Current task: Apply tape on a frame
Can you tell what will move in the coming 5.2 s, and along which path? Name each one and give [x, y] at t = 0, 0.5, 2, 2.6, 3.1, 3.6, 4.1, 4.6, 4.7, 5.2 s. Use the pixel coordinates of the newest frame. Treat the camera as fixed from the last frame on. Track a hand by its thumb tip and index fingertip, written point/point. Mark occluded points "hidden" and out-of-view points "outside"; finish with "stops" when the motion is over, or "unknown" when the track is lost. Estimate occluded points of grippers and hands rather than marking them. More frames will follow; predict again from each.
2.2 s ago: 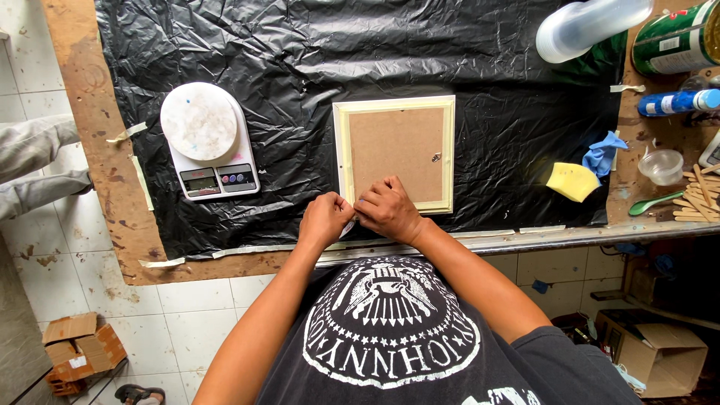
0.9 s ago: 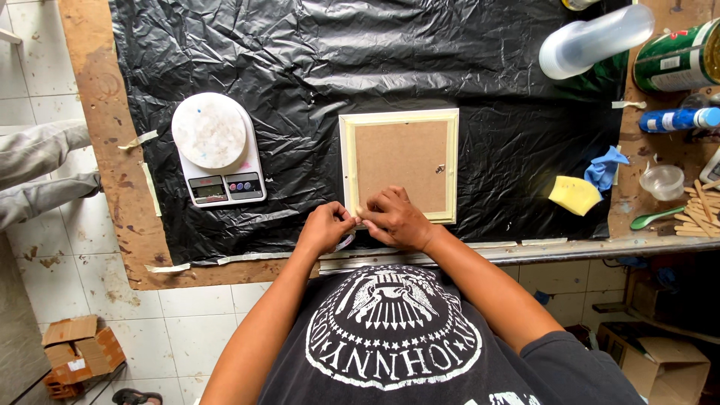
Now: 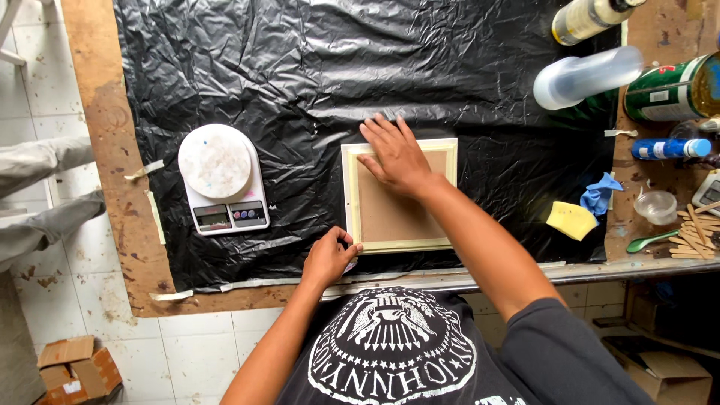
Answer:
roll of masking tape: [347, 259] [358, 251] [332, 147] [326, 145] [321, 161] [321, 160] [322, 158] stops
left hand: [358, 248]/[349, 246] [362, 265]/[364, 236] [353, 155]/[339, 159] [352, 149]/[337, 161] [345, 157]/[331, 168] [346, 155]/[332, 166] [352, 152]/[335, 165] [355, 154]/[338, 164] stops
right hand: [358, 158]/[359, 128] [372, 248]/[366, 234] [458, 147]/[458, 148] [468, 133]/[469, 134] [457, 146]/[458, 146] [456, 147]/[459, 148] [456, 145]/[465, 147] [368, 199]/[372, 161] [369, 198]/[373, 161] [420, 180]/[437, 145]

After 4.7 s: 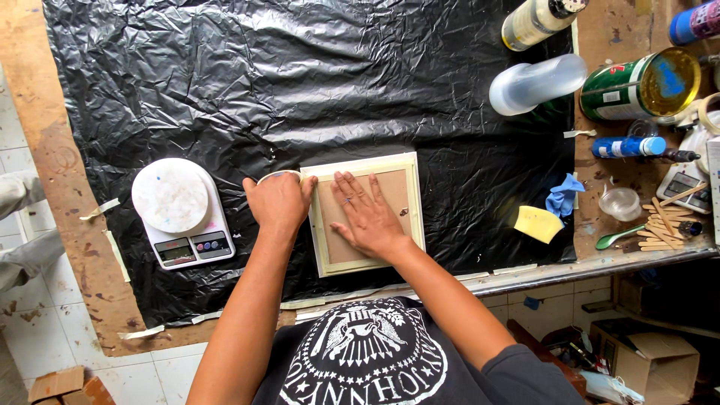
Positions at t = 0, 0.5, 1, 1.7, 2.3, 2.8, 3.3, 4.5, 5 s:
roll of masking tape: [279, 186] [284, 184] [285, 183] [285, 186] [283, 189] [264, 196] [267, 235] stops
left hand: [312, 180]/[296, 191] [313, 179]/[301, 189] [314, 180]/[303, 190] [306, 187]/[298, 193] [306, 188]/[301, 192] [271, 188]/[266, 198] [286, 238]/[275, 241] [355, 206]/[352, 174] [359, 187]/[354, 174]
right hand: [329, 224]/[331, 185] [380, 202]/[394, 165] [391, 179]/[392, 167] [312, 183]/[314, 178] [313, 187]/[315, 179] [307, 185]/[309, 181] [304, 183]/[304, 178] [407, 210]/[425, 192] [406, 210]/[425, 192]

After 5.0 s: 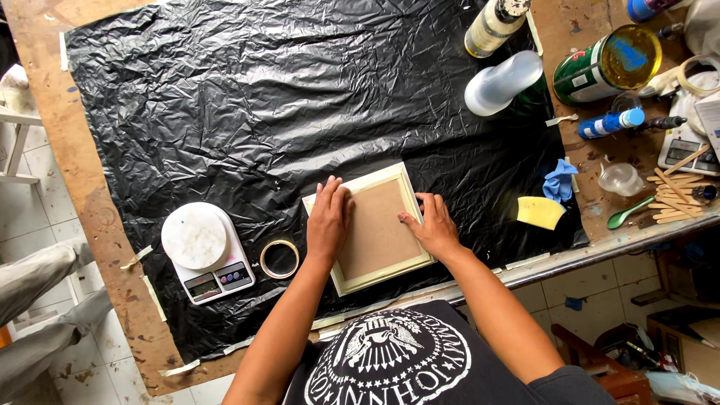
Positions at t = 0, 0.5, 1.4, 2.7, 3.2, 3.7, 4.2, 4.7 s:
white square picture frame: [370, 228] [369, 228] [370, 228] [364, 216] [356, 206] stops
left hand: [353, 200]/[346, 189] [392, 178]/[388, 178] [309, 210]/[307, 200] [387, 288]/[398, 280] [392, 262]/[393, 243] [297, 226]/[296, 210] [285, 162]/[292, 166] [285, 159]/[286, 151]
right hand: [401, 215]/[418, 196] [401, 216]/[417, 196] [400, 217]/[418, 196] [417, 179]/[419, 164] [384, 162]/[384, 142] [387, 158]/[401, 139] stops

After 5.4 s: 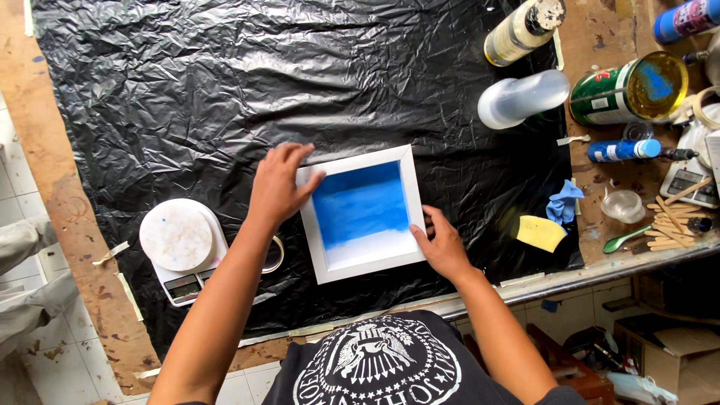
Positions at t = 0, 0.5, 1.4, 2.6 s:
roll of masking tape: [267, 253] [267, 253] [267, 253] [395, 281]
yellow sponge: [541, 233] [541, 233] [551, 238] [621, 269]
left hand: [322, 174]/[313, 147] [307, 180]/[291, 150] [288, 308]/[284, 286] [391, 309]/[393, 306]
right hand: [412, 229]/[421, 209] [415, 223]/[418, 204] [536, 246]/[534, 240] [460, 296]/[450, 254]

